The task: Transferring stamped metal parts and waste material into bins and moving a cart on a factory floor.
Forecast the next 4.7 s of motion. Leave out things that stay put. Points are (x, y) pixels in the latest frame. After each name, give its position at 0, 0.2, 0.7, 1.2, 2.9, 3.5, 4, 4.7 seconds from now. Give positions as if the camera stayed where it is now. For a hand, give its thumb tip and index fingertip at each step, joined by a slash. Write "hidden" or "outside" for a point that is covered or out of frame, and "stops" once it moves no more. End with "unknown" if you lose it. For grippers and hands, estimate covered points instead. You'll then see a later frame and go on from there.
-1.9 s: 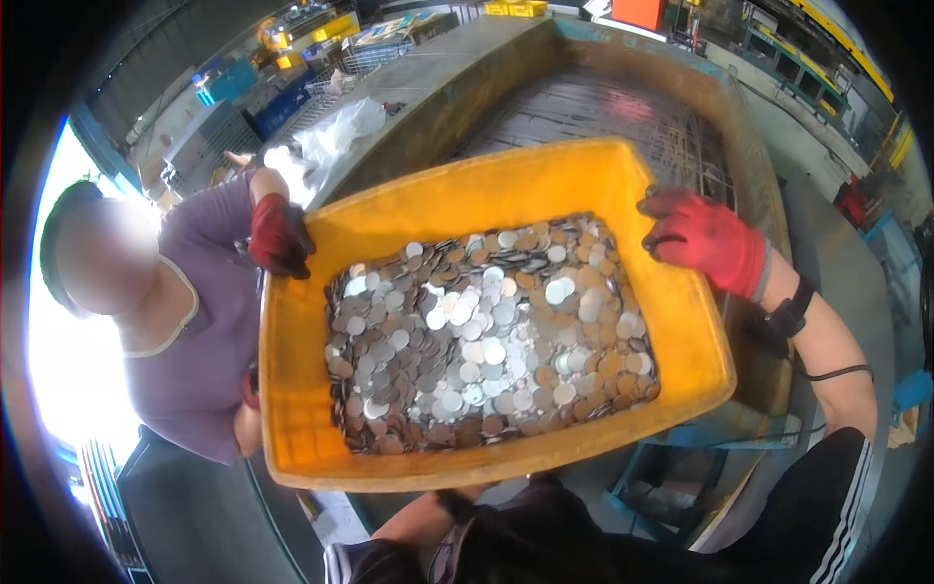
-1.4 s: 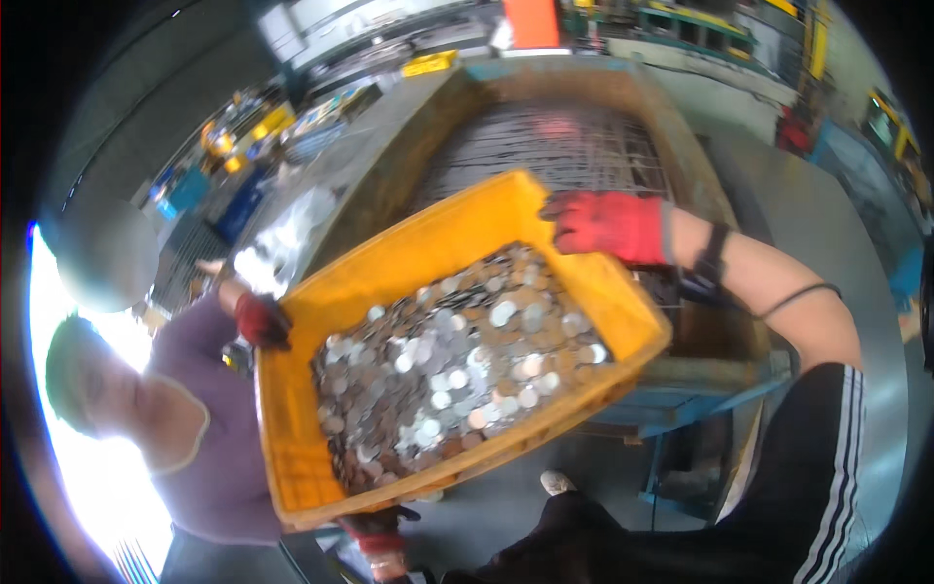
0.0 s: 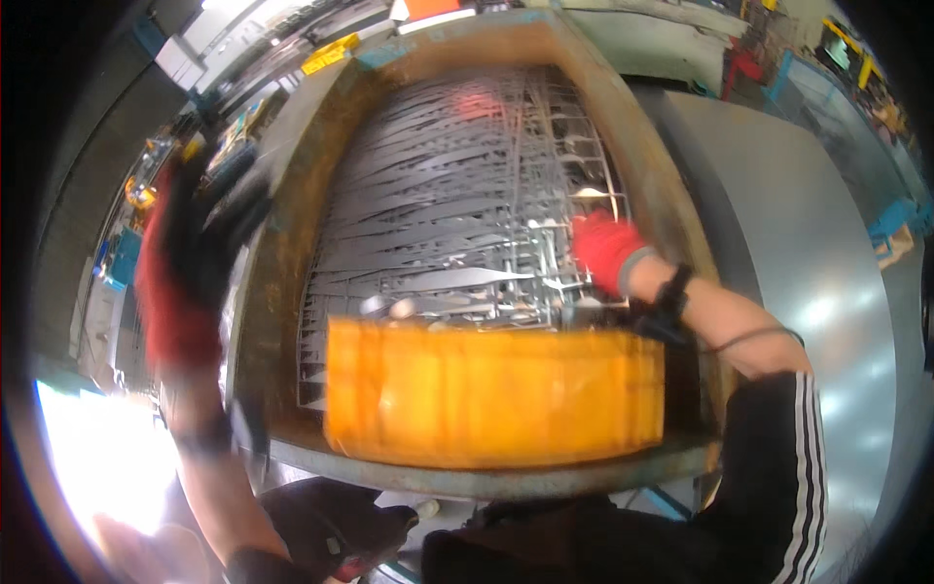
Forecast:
yellow plastic crate: (493, 394) (480, 393) (435, 401) (444, 361) (376, 261) (340, 262) (238, 343) (377, 495)
left hand: (155, 218)/(194, 181) (384, 210)/(390, 148) (387, 488)/(346, 410) (415, 357)/(371, 298) (160, 353)/(159, 308) (185, 325)/(203, 306) (110, 474)/(85, 464) (271, 582)/(268, 554)
right hand: (557, 253)/(562, 239) (536, 321)/(521, 260) (493, 493)/(449, 444) (518, 353)/(487, 308) (473, 94)/(491, 88) (438, 181)/(464, 158) (454, 63)/(466, 38) (525, 546)/(522, 531)

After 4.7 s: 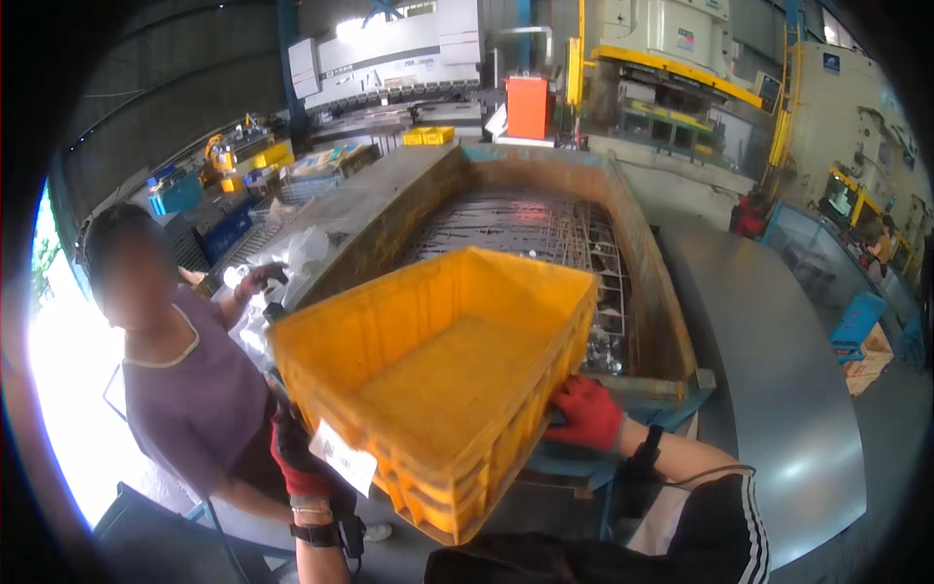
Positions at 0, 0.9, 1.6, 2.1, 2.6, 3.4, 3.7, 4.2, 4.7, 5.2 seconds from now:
yellow plastic crate: (438, 380) (423, 424) outside outside outside stops
left hand: (275, 416)/(297, 390) outside/(293, 573) outside outside unknown
right hand: (550, 430)/(555, 403) (500, 519)/(466, 497) unknown

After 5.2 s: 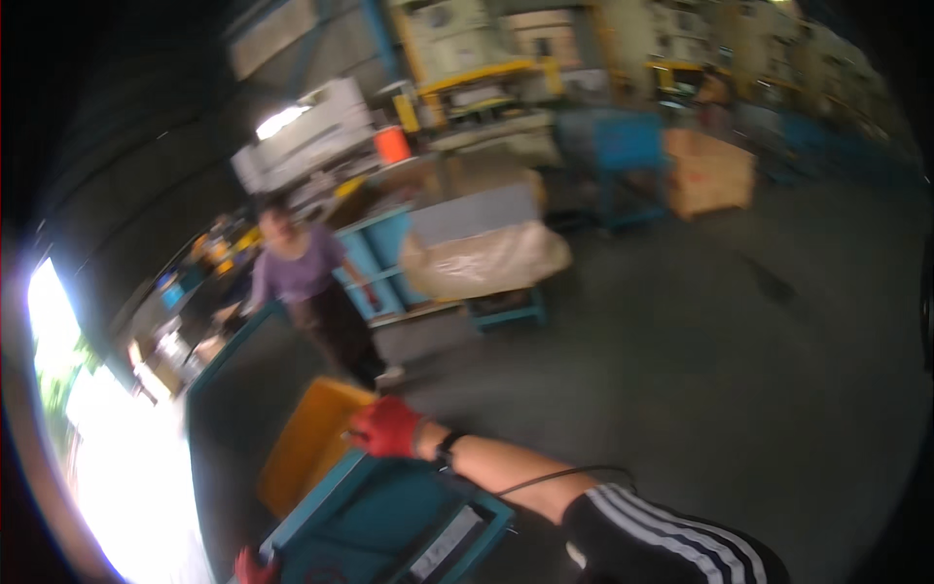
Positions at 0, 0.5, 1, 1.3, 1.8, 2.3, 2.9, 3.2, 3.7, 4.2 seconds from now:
blue metal cart marked 09: (321, 467) (349, 516) outside outside outside outside outside outside outside outside
left hand: (276, 549)/(261, 548) outside outside unknown
right hand: (356, 436)/(370, 431) (423, 505)/(440, 498) (601, 581)/(606, 563) (704, 571)/(703, 545) (844, 553)/(844, 535) unknown

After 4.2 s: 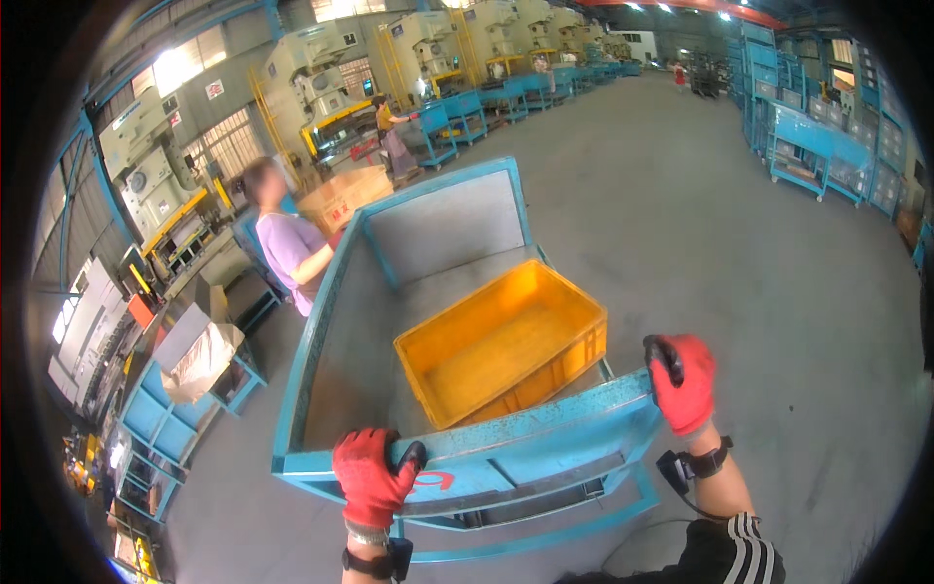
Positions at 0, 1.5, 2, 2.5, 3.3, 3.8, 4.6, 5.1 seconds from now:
blue metal cart marked 09: (467, 365) (479, 210) (518, 192) (539, 157) (563, 139) (570, 118) (586, 124) (586, 115)
left hand: (417, 454)/(396, 442) (469, 207)/(459, 210) (517, 164)/(512, 170) (537, 141)/(531, 147) (566, 118)/(561, 123) (569, 110)/(565, 113) (558, 96)/(550, 88) (562, 94)/(548, 84)
right hand: (654, 365)/(657, 347) (591, 201)/(597, 201) (642, 164)/(643, 168) (634, 144)/(637, 146) (643, 119)/(644, 123) (629, 111)/(631, 114) (632, 100)/(635, 102) (631, 97)/(633, 98)

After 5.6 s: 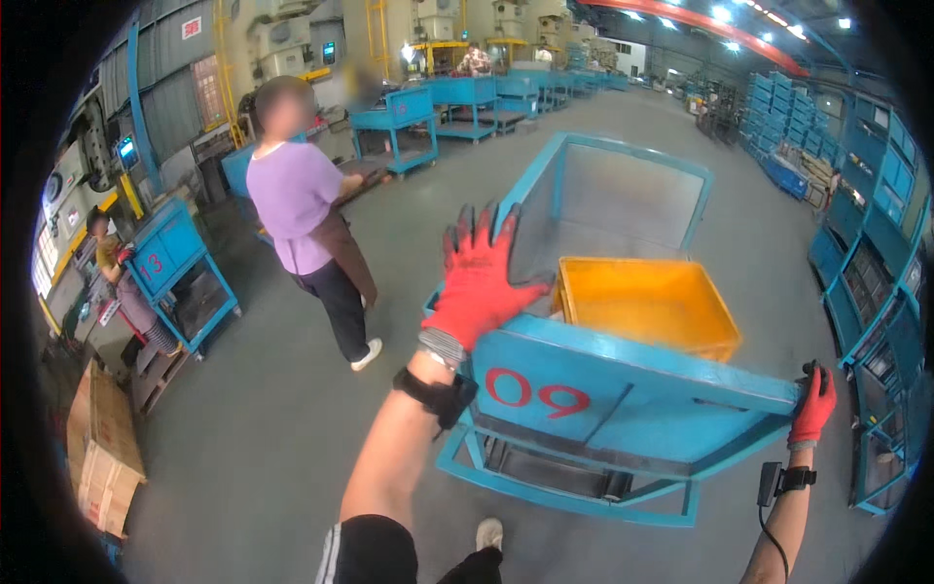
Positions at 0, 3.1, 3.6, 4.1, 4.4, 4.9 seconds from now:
blue metal cart marked 09: (606, 336) (607, 132) (608, 119) (607, 111) (608, 114) (606, 106)
left hand: (546, 284)/(511, 206) (606, 121)/(601, 126) (604, 112)/(598, 115) (602, 103)/(598, 107) (601, 100)/(597, 104) (598, 96)/(594, 99)

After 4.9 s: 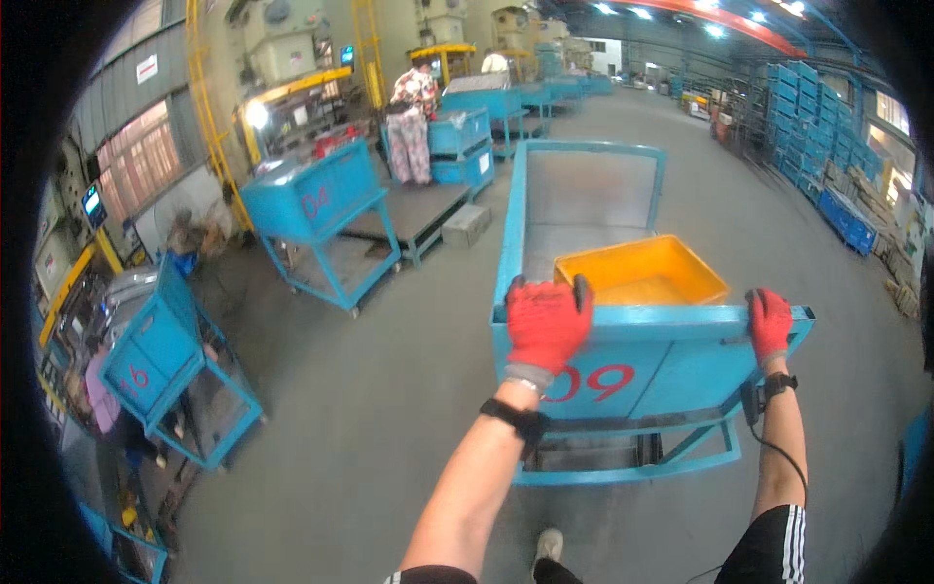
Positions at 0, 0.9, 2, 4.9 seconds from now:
blue metal cart marked 09: (620, 314) (598, 191) (606, 149) (529, 87)
left hand: (583, 285)/(562, 300) (569, 155)/(560, 160) (580, 112)/(576, 116) (450, 121)/(441, 121)
right hand: (755, 296)/(757, 292) (675, 174)/(677, 174) (661, 135)/(664, 135) (504, 98)/(504, 96)

